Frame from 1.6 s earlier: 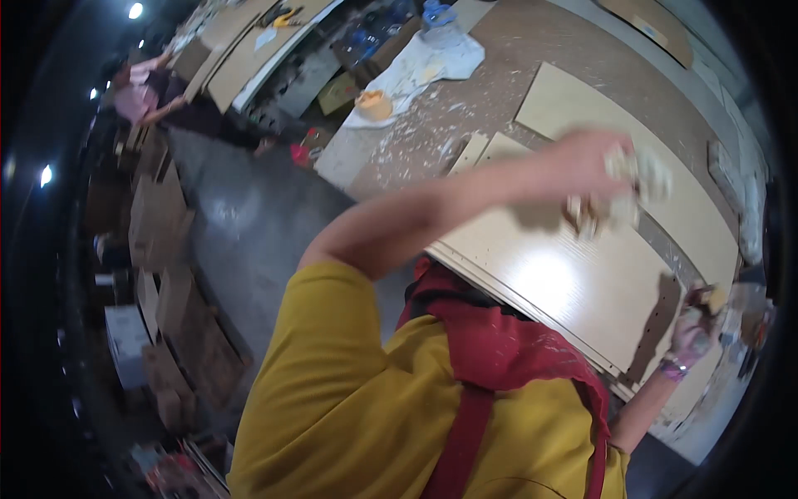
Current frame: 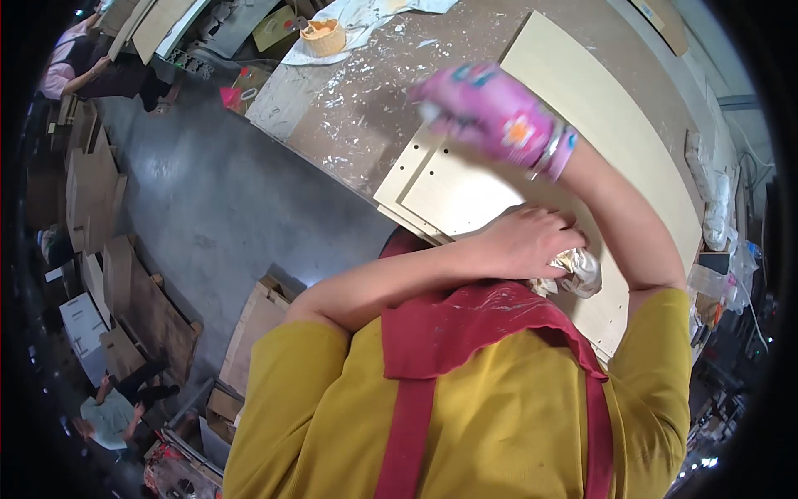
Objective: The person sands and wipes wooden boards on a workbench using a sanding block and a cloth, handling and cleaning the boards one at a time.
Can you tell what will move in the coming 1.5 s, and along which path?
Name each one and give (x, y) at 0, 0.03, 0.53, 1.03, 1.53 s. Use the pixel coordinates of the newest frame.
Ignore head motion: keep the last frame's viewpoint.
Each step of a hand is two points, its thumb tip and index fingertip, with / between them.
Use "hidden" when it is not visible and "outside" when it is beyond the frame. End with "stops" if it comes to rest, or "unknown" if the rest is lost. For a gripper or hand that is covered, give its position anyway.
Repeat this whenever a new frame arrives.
crumpled off-white cloth: (572, 271) (574, 272) (574, 277) (580, 259) (583, 252)
small sanding block: (431, 111) (415, 131) (430, 137) (548, 70) (584, 89)
right hand: (446, 117)/(426, 94) (424, 145)/(402, 121) (451, 146)/(434, 122) (546, 73)/(541, 50) (602, 90)/(592, 72)

